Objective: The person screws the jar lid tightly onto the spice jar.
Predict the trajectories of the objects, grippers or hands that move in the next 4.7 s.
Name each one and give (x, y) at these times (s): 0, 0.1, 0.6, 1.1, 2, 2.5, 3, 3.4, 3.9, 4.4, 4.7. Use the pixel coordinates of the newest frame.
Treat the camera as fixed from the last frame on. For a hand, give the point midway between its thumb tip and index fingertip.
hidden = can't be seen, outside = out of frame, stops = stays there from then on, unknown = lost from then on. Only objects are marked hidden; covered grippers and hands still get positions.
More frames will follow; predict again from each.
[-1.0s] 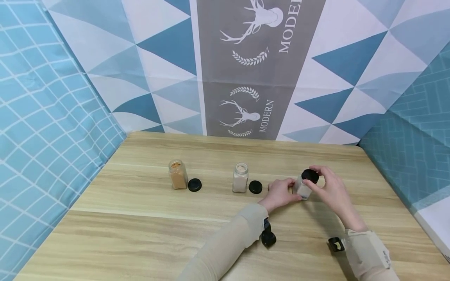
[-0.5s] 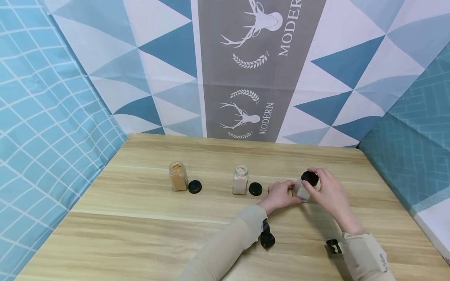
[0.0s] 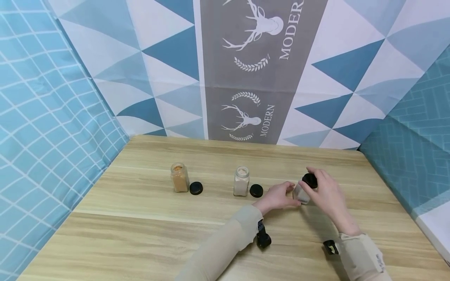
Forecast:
left hand: (297, 195) (296, 196) (292, 200) (285, 204) (269, 207) (260, 209) (246, 208) (232, 202) (233, 184) stops
right hand: (302, 176) (301, 175) (294, 172) (285, 172) (270, 173) (260, 176) (255, 184) (250, 188) (248, 189) stops

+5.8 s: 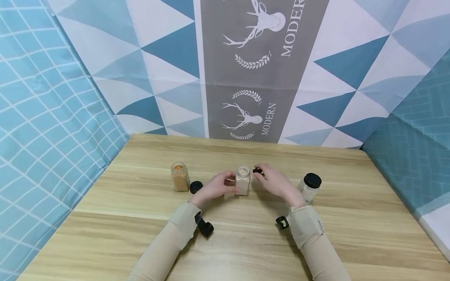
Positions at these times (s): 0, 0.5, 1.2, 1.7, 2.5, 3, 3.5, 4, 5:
black jar lid: (257, 171) (257, 171) (255, 164) (250, 165) (243, 169) stops
right hand: (251, 170) (251, 167) (249, 162) (243, 164) (237, 168) (237, 171) stops

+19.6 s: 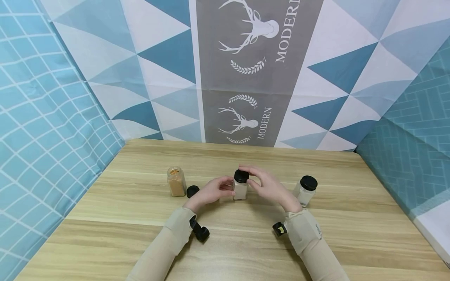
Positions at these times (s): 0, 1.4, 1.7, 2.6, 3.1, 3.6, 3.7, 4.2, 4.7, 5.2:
left hand: (232, 187) (233, 188) (229, 188) (204, 202) (185, 206) (166, 202) (166, 197) (164, 183) stops
right hand: (238, 176) (239, 175) (235, 173) (215, 180) (201, 183) (189, 190) (188, 190) (185, 190) (185, 194) (185, 194)

